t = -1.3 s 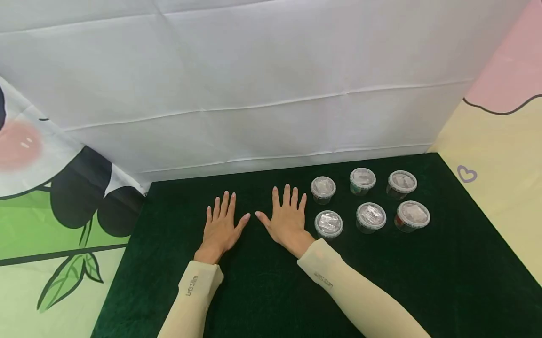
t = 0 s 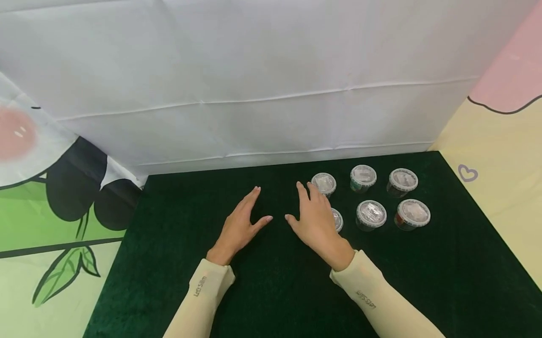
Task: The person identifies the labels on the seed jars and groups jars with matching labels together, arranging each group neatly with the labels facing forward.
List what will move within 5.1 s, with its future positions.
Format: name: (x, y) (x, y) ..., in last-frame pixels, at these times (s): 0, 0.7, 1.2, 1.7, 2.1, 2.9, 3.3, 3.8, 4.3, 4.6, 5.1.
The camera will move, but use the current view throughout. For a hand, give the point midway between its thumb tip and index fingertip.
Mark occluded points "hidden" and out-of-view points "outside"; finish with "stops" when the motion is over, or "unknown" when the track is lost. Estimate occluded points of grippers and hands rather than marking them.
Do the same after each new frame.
lidded seed jar with teal label: (336, 223) (336, 223) (336, 223) (336, 223) (336, 223) (328, 222) (327, 221) (317, 221) (305, 223) (302, 223) (298, 222)
left hand: (258, 202) (276, 208) (290, 213) (298, 215) (304, 217) (311, 218) (313, 219) (304, 218) (294, 215) (291, 215) (288, 212)
right hand: (284, 199) (306, 206) (316, 212) (323, 217) (326, 221) (327, 222) (326, 222) (318, 220) (308, 217) (305, 216) (303, 215)

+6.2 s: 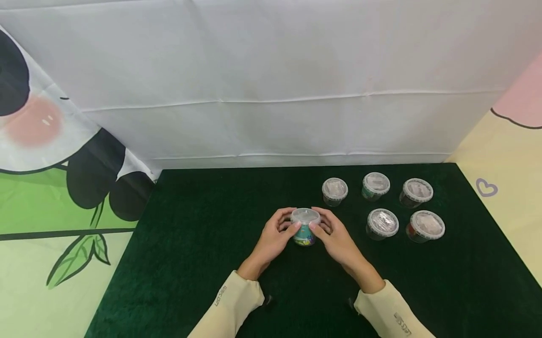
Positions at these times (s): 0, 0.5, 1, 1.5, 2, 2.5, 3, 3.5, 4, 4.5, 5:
lidded seed jar with teal label: (305, 226) (302, 227) (301, 226) (301, 226) (300, 227) (300, 226) (301, 225) (299, 226) (289, 224) (262, 215) (243, 210)
left hand: (291, 214) (288, 215) (287, 214) (286, 214) (287, 214) (286, 214) (286, 212) (284, 213) (277, 212) (249, 204) (230, 201)
right hand: (304, 215) (302, 214) (301, 213) (300, 213) (300, 214) (301, 214) (301, 213) (300, 213) (289, 212) (261, 203) (241, 198)

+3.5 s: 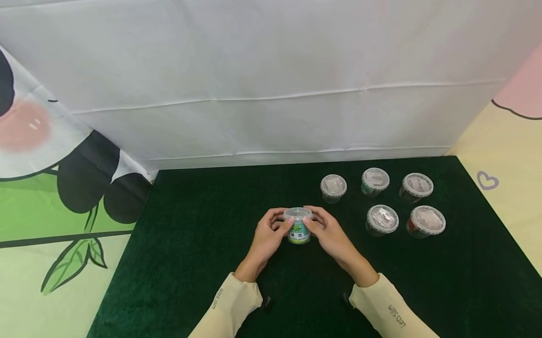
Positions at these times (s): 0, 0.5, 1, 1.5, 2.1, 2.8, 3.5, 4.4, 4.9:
lidded seed jar with teal label: (298, 225) (287, 223) (259, 215) (240, 210) (225, 202) (218, 198) stops
left hand: (283, 212) (275, 211) (246, 204) (227, 200) (212, 196) (206, 195) (206, 198) (202, 197) (194, 193)
right hand: (298, 212) (288, 210) (258, 202) (238, 198) (221, 194) (215, 192) (215, 194) (217, 193) (229, 189)

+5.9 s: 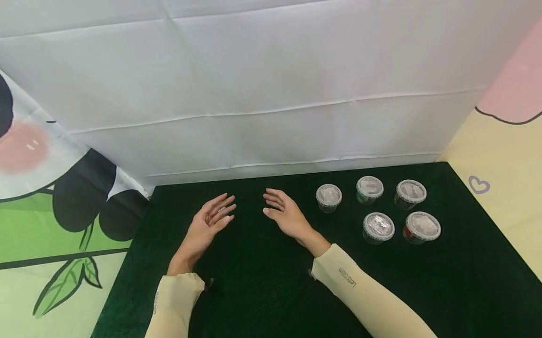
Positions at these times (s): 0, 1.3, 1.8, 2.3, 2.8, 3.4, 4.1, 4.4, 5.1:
lidded seed jar with red label: (329, 198) (329, 198) (329, 198) (329, 198) (329, 198) (329, 198) (329, 200) (322, 203) (309, 213)
left hand: (221, 204) (272, 209) (283, 208) (294, 208) (302, 201) (308, 196) (311, 198) (304, 200) (296, 205)
right hand: (258, 199) (307, 202) (322, 201) (328, 202) (330, 200) (330, 198) (326, 198) (318, 200) (306, 206)

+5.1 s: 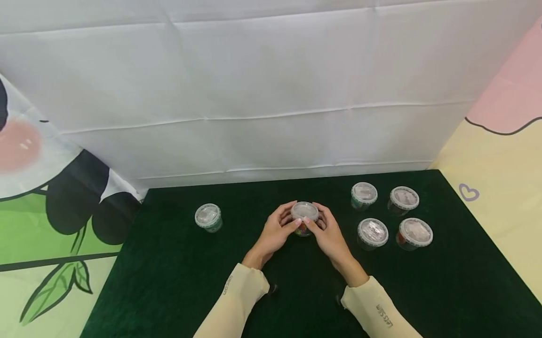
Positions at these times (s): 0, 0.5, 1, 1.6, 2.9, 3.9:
lidded seed jar with red label: (304, 218) (297, 225) (295, 230) (295, 231) (293, 233) (289, 234)
left hand: (291, 210) (283, 215) (281, 218) (279, 220) stops
right hand: (301, 210) (295, 215) (293, 218) (293, 218) (293, 218) (289, 220)

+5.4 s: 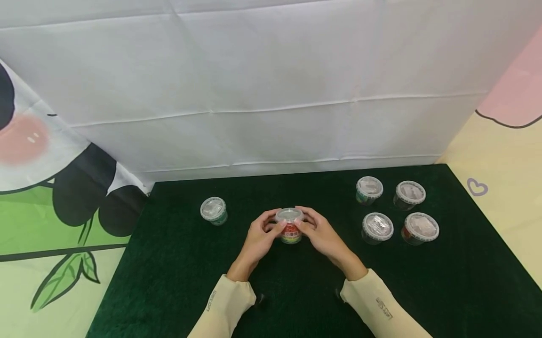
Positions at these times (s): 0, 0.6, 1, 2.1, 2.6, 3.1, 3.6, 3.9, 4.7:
lidded seed jar with red label: (290, 225) (275, 218) (269, 214) (260, 209) stops
left hand: (276, 214) (261, 208) (254, 205) (245, 201) (244, 202) (244, 205) (240, 199) (236, 195) (251, 196)
right hand: (290, 213) (274, 206) (266, 204) (258, 199) (257, 200) (256, 204) (261, 201) (271, 198) (298, 199)

